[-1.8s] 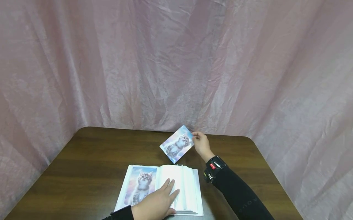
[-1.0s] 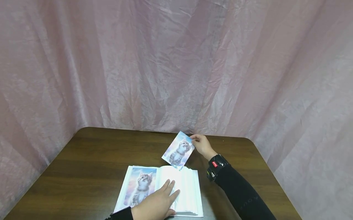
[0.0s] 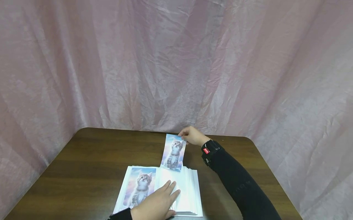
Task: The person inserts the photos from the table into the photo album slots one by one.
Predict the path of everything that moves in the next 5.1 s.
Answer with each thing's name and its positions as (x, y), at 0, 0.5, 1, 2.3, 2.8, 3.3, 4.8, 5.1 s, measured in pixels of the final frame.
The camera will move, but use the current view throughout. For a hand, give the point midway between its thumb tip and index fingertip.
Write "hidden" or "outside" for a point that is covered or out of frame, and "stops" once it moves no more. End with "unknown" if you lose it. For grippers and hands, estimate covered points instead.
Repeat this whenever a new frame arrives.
kitten photo: (173, 153) (172, 157) (172, 164) (172, 179) (172, 183) (171, 187) stops
right hand: (178, 138) (175, 141) (174, 149) (171, 161) (170, 163) (169, 167) (184, 183) (184, 184)

